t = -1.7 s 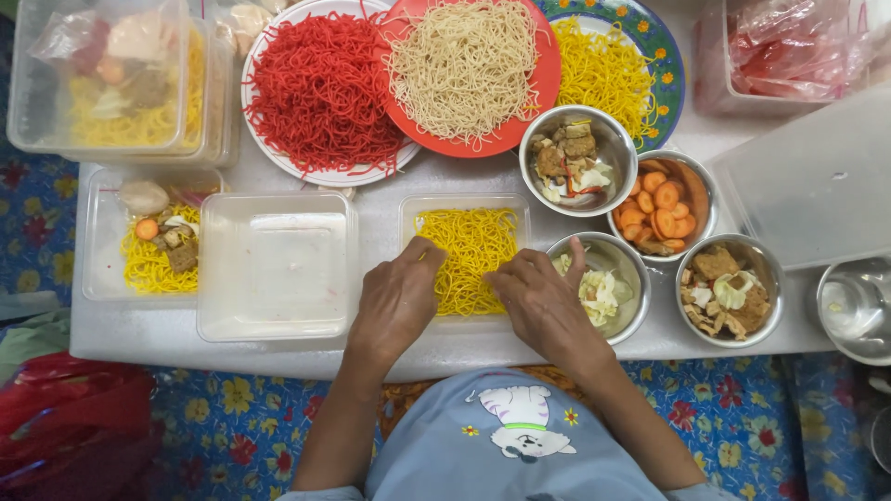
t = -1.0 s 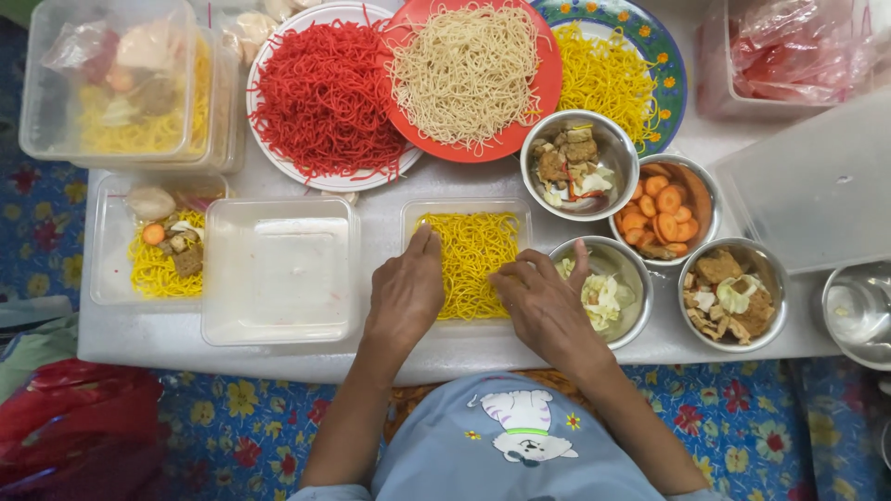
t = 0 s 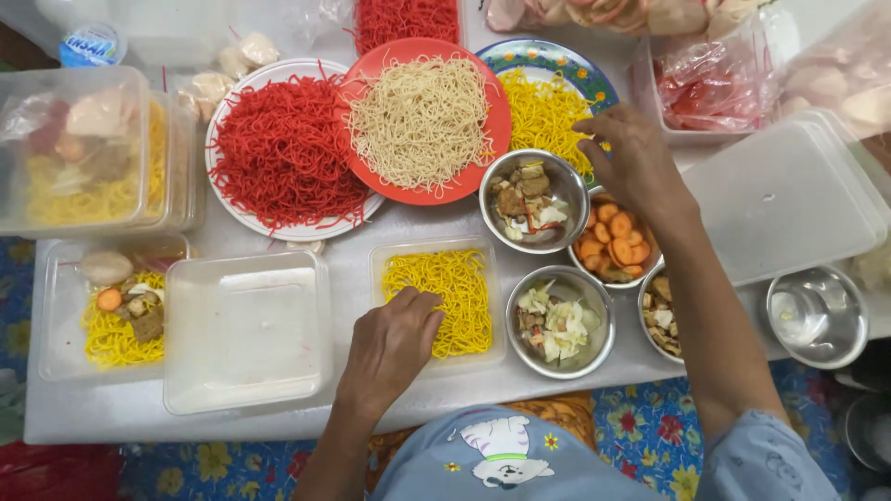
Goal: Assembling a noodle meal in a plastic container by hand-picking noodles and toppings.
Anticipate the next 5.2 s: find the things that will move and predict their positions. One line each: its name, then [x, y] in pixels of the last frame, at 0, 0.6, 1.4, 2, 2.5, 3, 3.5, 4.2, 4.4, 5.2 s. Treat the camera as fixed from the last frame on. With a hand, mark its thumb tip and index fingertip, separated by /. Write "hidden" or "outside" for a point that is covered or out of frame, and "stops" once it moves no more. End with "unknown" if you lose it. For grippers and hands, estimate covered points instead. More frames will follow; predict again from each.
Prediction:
pinch of yellow noodles: hidden [543, 125] [579, 81] [415, 266] [412, 264] hidden hidden hidden hidden hidden
left hand: [441, 312]/[438, 304] [483, 281]/[480, 278] [439, 300]/[440, 287] [368, 294]/[371, 289] [393, 287]/[394, 275] [379, 303]/[385, 291] [380, 310]/[382, 277] [396, 307]/[411, 295] [388, 302]/[403, 285] [392, 299]/[406, 274]
right hand: [581, 148]/[577, 131] [543, 134]/[541, 121] [587, 91]/[587, 70] [430, 272]/[414, 257] [435, 276]/[424, 267] [445, 278]/[429, 268] [441, 268]/[416, 260] [450, 293]/[431, 287] [466, 287]/[443, 276] [478, 285]/[450, 275]

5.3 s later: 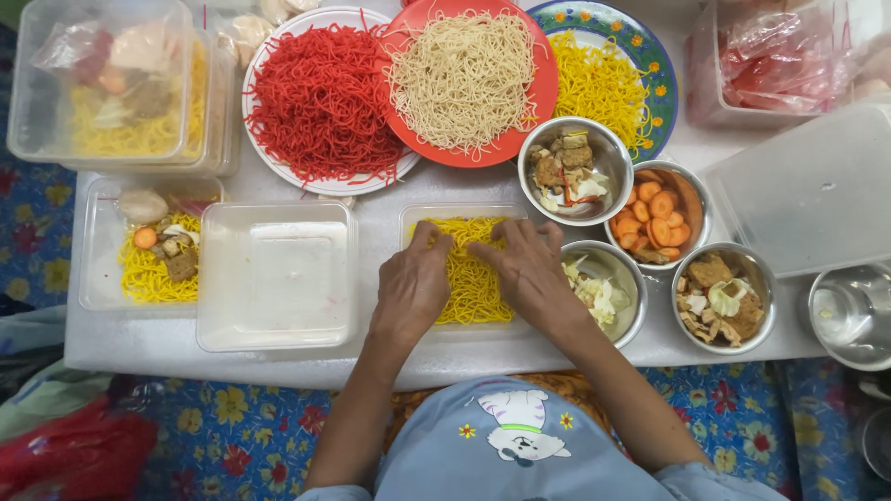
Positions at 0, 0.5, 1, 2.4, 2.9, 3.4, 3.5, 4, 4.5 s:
left hand: [431, 263]/[449, 244] [430, 270]/[448, 258] [428, 257]/[444, 245] [430, 291]/[451, 286] [424, 297]/[446, 289] [435, 310]/[451, 310] [436, 317]/[452, 318] [426, 312]/[441, 310] [429, 303]/[444, 301]
right hand: [508, 258]/[470, 252] [507, 258]/[478, 243] [506, 253]/[473, 234] [488, 291]/[480, 296] [491, 298]/[483, 303] [494, 309]/[486, 316] [494, 314]/[485, 323] [502, 314]/[487, 319] [496, 307]/[479, 310]

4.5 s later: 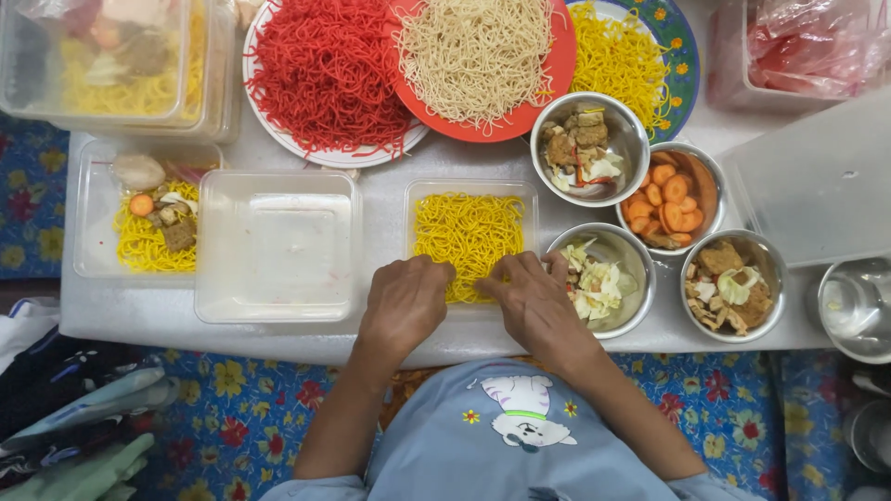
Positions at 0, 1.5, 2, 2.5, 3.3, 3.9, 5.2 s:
left hand: [432, 283]/[447, 282] [427, 258]/[445, 244] [430, 247]/[450, 222] [431, 237]/[449, 216] [442, 234]/[466, 222] [423, 252]/[440, 243] [452, 242]/[453, 235]
right hand: [501, 290]/[483, 292] [510, 269]/[490, 251] [507, 257]/[484, 230] [515, 253]/[494, 229] [510, 254]/[490, 239] [524, 261]/[512, 252] [588, 204]/[581, 185]

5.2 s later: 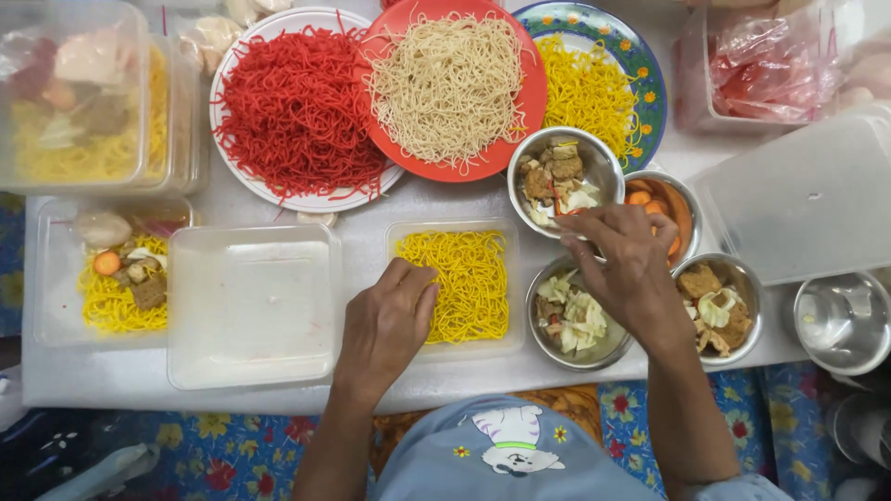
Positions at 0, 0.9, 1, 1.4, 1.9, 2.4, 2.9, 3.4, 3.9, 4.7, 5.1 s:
brown fried tofu cube: [537, 182] [544, 184] [543, 184] [546, 182] [499, 259] [467, 292] [468, 289] [469, 293] [472, 290] stops
left hand: [433, 288]/[434, 280] [448, 257]/[449, 242] [447, 256]/[449, 241] [443, 265]/[447, 249] [425, 291]/[428, 282] [412, 297]/[414, 285] [409, 284]/[410, 276] [418, 293]/[418, 282] [417, 290]/[417, 280] [434, 300]/[436, 287] [479, 245]/[475, 237]
right hand: [566, 241]/[558, 223] [542, 200]/[543, 167] [540, 202]/[542, 170] [543, 201]/[556, 167] [500, 277]/[502, 247] [475, 310]/[462, 284] [464, 298]/[480, 267] [456, 301]/[477, 284] [471, 310]/[469, 279] [472, 316]/[468, 280] [561, 229]/[563, 207]

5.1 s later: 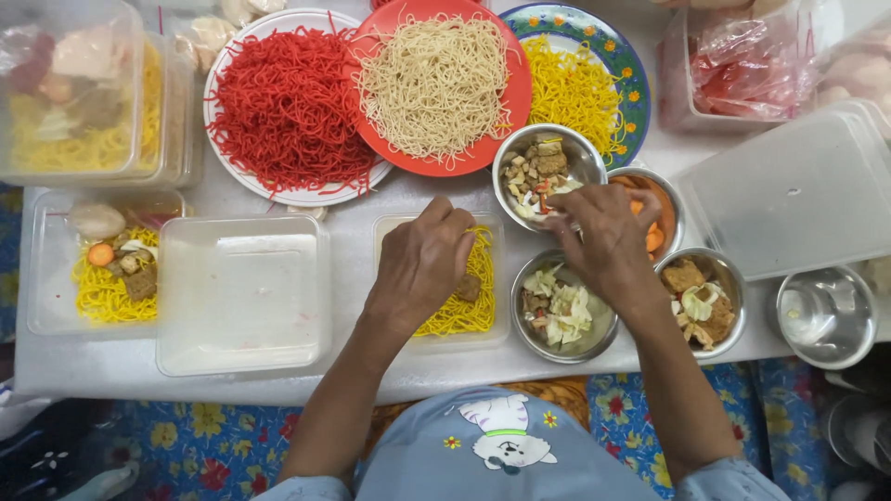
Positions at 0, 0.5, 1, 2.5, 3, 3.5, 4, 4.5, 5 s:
small beige topping piece: hidden hidden hidden [507, 207] [473, 219] [430, 275] hidden hidden hidden
small pale topping sliver: hidden hidden hidden [554, 188] [558, 198] [439, 276] hidden hidden hidden
left hand: [469, 238]/[466, 230] [521, 174]/[516, 171] [530, 173]/[520, 162] [501, 214]/[499, 201] [468, 227]/[463, 218] [420, 290]/[420, 281] [425, 283]/[430, 280] [431, 275]/[434, 277] [477, 230]/[474, 225]
right hand: [549, 224]/[551, 202] [564, 179]/[561, 177] [563, 187]/[573, 182] [554, 193]/[562, 183] [561, 201]/[568, 189] [449, 283]/[444, 274] [451, 282]/[454, 276] [453, 285]/[457, 276] [561, 219]/[561, 208]

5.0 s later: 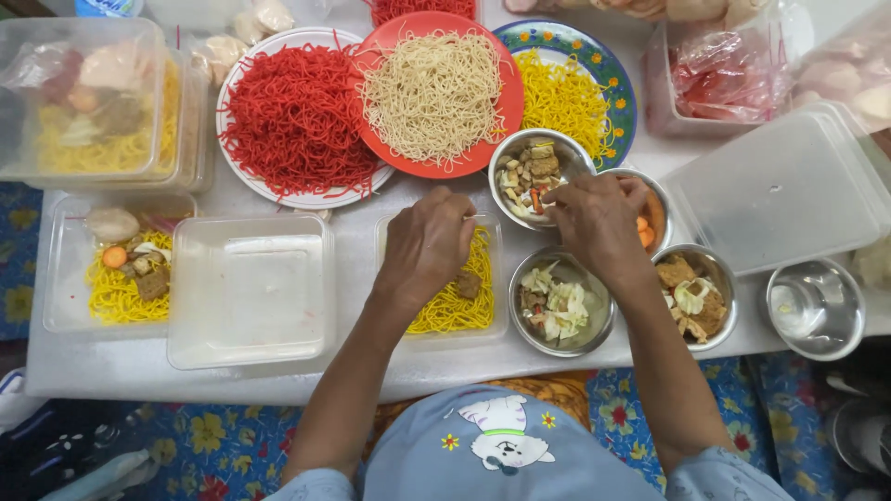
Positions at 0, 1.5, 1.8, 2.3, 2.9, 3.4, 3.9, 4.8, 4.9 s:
small tan topping chunk: hidden hidden hidden hidden [554, 206] [557, 212] [556, 225] [441, 273] [441, 272]
left hand: [469, 224]/[466, 221] [514, 173]/[515, 179] [521, 176]/[521, 180] [512, 186]/[506, 185] [520, 193]/[520, 190] [536, 184]/[533, 189] [521, 203]/[518, 206] [424, 291]/[425, 291] [421, 291]/[424, 290]
right hand: [548, 214]/[548, 204] [534, 204]/[541, 199] [542, 201]/[551, 197] [568, 219]/[568, 211] [558, 214]/[556, 204] [563, 219]/[564, 208] [559, 235]/[559, 221] [449, 296]/[449, 287] [449, 295]/[449, 288]

